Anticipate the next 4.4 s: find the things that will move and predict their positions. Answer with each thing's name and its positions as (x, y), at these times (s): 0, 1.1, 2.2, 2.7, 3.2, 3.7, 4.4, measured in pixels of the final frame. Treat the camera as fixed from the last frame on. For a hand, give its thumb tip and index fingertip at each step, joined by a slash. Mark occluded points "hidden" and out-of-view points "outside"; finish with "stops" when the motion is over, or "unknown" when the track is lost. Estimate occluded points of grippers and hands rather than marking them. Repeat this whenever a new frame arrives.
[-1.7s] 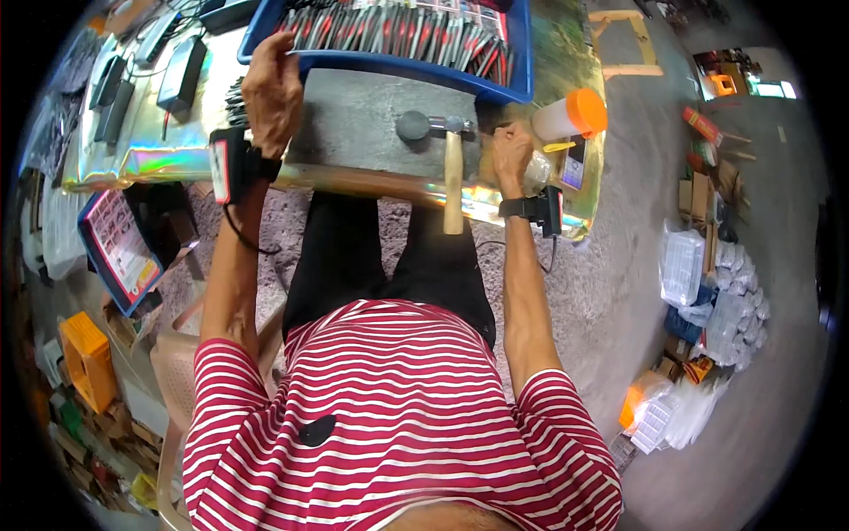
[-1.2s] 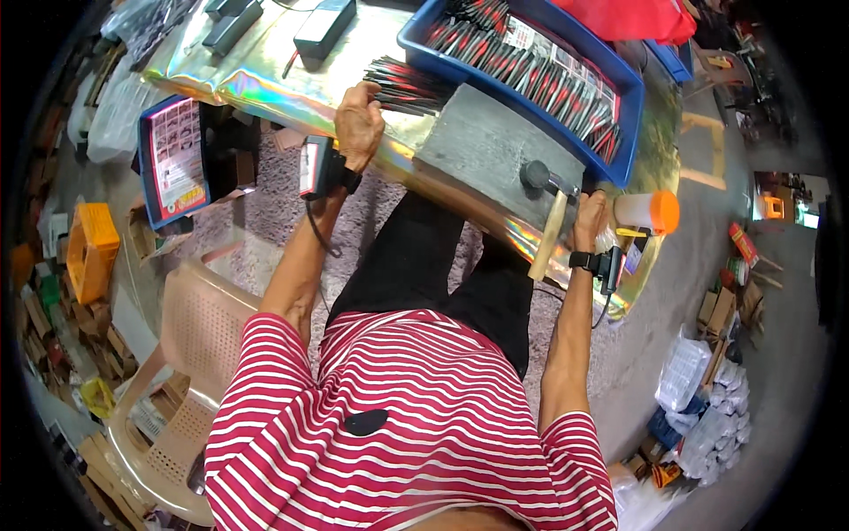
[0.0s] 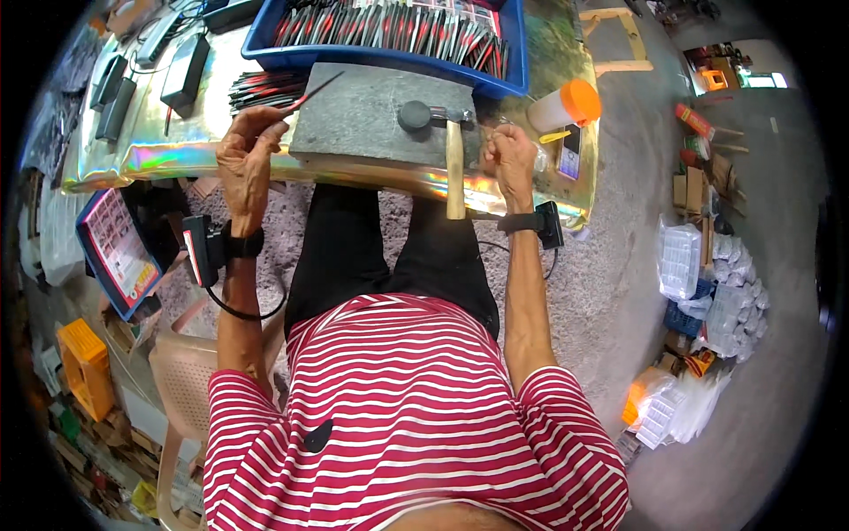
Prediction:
slim red and black tool: (305, 97) (400, 165) (381, 156) (366, 139) (395, 99) (401, 86) (412, 92)
left hand: (281, 124)/(280, 115) (365, 184)/(371, 170) (349, 169)/(352, 142) (398, 148)/(400, 138) (409, 113)/(411, 110) (415, 100)/(416, 99) (414, 103)/(414, 101)
right hand: (494, 133)/(494, 131) (478, 142)/(467, 135) (436, 158)/(430, 159) (423, 159)/(420, 161) (426, 143)/(414, 124) (466, 176)/(456, 158) (468, 182)/(459, 189)

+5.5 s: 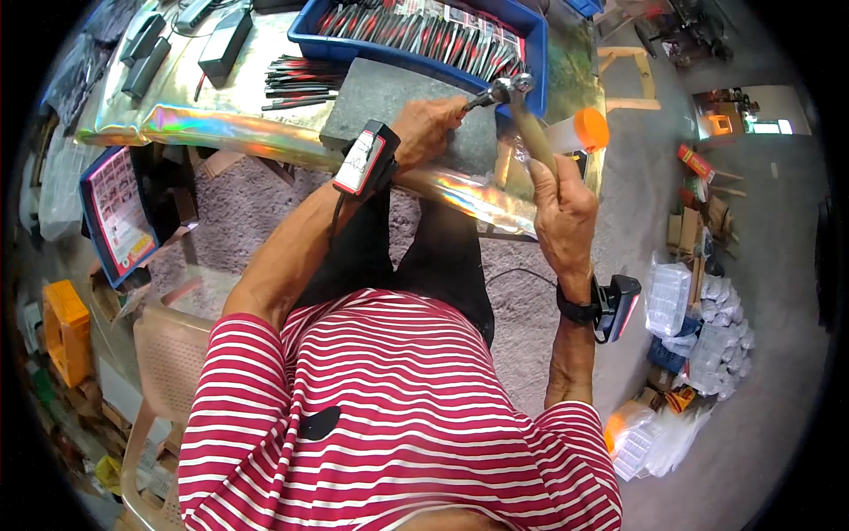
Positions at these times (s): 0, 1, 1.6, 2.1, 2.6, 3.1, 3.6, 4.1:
ball-peen hammer with wooden handle: (531, 133) (537, 133) (480, 160) (473, 157) stops
slim red and black tool: (464, 109) (456, 114) (448, 60) hidden hidden hidden hidden hidden
left hand: (451, 122)/(457, 114) (449, 117)/(456, 110) (447, 71)/(449, 65) (427, 38)/(423, 28) (392, 37)/(394, 24) (286, 111)/(290, 100) (291, 113)/(291, 100) (286, 114)/(288, 107)
right hand: (534, 164)/(541, 161) (532, 159)/(529, 167) (481, 173)/(460, 185) (501, 174)/(489, 184) (501, 152)/(500, 151) (499, 145)/(505, 146) (505, 153)/(507, 160) (514, 156)/(515, 153)

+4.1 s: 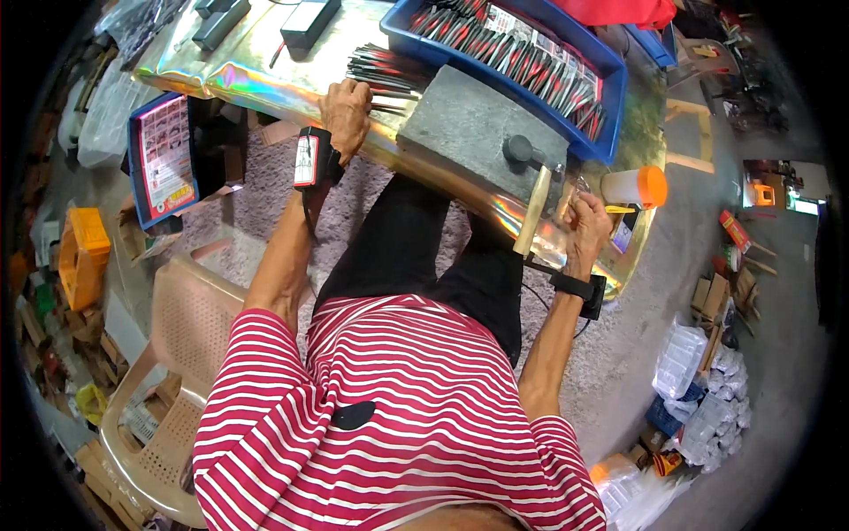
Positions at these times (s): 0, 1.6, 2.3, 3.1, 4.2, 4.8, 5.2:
slim red and black tool: (374, 105) (487, 151) (484, 163) (484, 150) (523, 117) (519, 116) (530, 132)
left hand: (366, 102)/(369, 95) (510, 176)/(513, 178) (491, 164)/(502, 174) (501, 171)/(504, 172) (524, 137)/(524, 137) (523, 136)/(522, 136) (516, 148)/(525, 143)
right hand: (576, 197)/(577, 194) (523, 189)/(519, 188) (518, 202)/(518, 189) (512, 195)/(515, 187) (540, 220)/(526, 224) (530, 212)/(520, 225) (542, 210)/(528, 212)

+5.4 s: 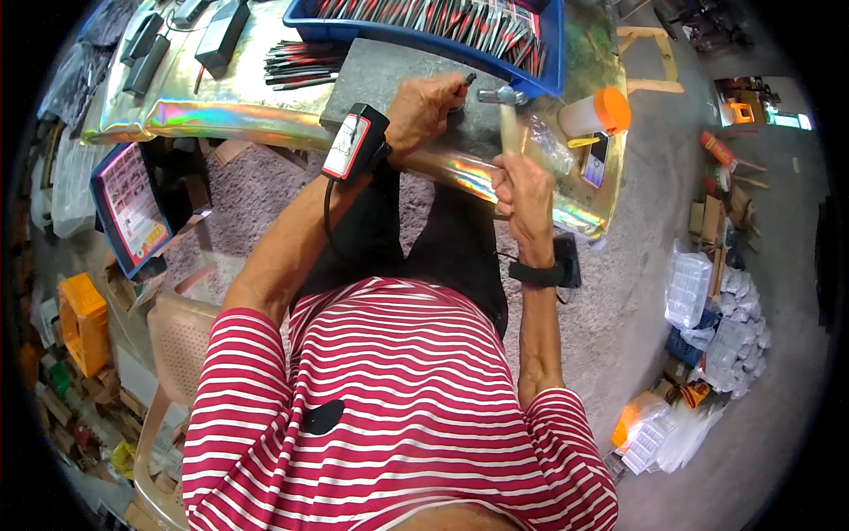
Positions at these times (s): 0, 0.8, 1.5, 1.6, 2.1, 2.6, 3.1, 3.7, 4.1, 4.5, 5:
ball-peen hammer with wooden handle: (511, 135) (566, 100) (521, 131) (503, 129) (484, 139) (482, 147) stops
slim red and black tool: (460, 88) (467, 90) (468, 93) (460, 86) (445, 7) hidden hidden hidden hidden hidden hidden
slim red and black tool: hidden hidden hidden hidden hidden hidden hidden hidden (314, 86) (315, 93) (346, 86)
left hand: (446, 102)/(457, 94) (459, 106)/(465, 94) (461, 103)/(459, 96) (456, 97)/(456, 91) (465, 15)/(464, 16) (472, 29)/(454, 23) (458, 16)/(450, 10) (290, 92)/(291, 84) (308, 91)/(306, 80) (305, 94)/(305, 86) (337, 93)/(336, 87)
right hand: (509, 154)/(497, 164) (567, 144)/(583, 142) (516, 151)/(515, 159) (504, 149)/(492, 162) (481, 159)/(465, 178) (505, 161)/(493, 173) (525, 139)/(522, 139) (527, 122)/(533, 130) (525, 122)/(536, 132) (528, 130)/(528, 135) (520, 118)/(520, 113)

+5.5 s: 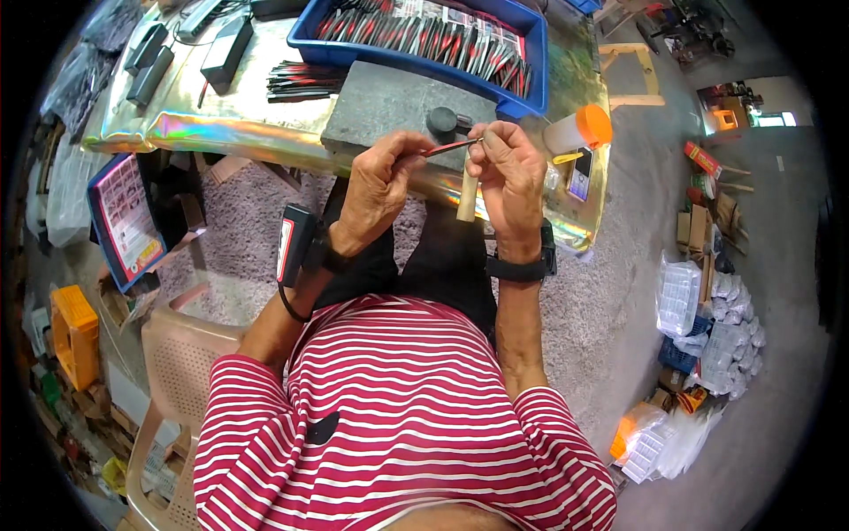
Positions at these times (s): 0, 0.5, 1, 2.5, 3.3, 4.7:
slim red and black tool: (435, 150) (435, 150) (424, 146) (428, 91) (432, 93) (436, 94)
left hand: (419, 159)/(428, 146) (418, 159)/(426, 149) (400, 144)/(409, 137) (441, 106)/(441, 106) stops
right hand: (495, 134)/(488, 131) (490, 131)/(484, 130) (466, 142)/(464, 147) (492, 170)/(485, 156) (461, 190)/(454, 197) (461, 188)/(452, 190)

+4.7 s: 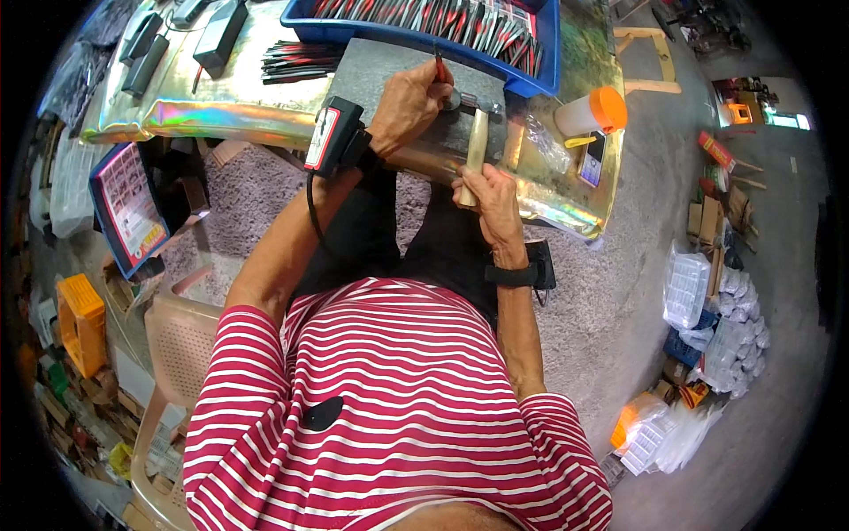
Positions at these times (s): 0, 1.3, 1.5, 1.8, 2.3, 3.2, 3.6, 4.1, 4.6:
ball-peen hammer with wooden handle: (478, 143) (633, 103) (532, 117) (655, 103) (521, 128) (482, 148) stops
slim red and black tool: (440, 72) (464, 92) (463, 89) (466, 93) (468, 94) hidden hidden hidden hidden
left hand: (447, 88)/(446, 85) (451, 103)/(459, 92) (455, 103)/(462, 93) (455, 104)/(462, 91) (456, 105)/(461, 94) (413, 16)/(408, 5) (405, 19)/(408, 3) (288, 54)/(284, 48) (295, 83)/(299, 72)
right hand: (466, 170)/(457, 172) (592, 154)/(596, 150) (536, 156)/(543, 149) (618, 160)/(619, 158) (519, 155)/(519, 163) (493, 168)/(485, 184) (533, 157)/(529, 157) (530, 143)/(532, 140) (531, 142)/(539, 140)

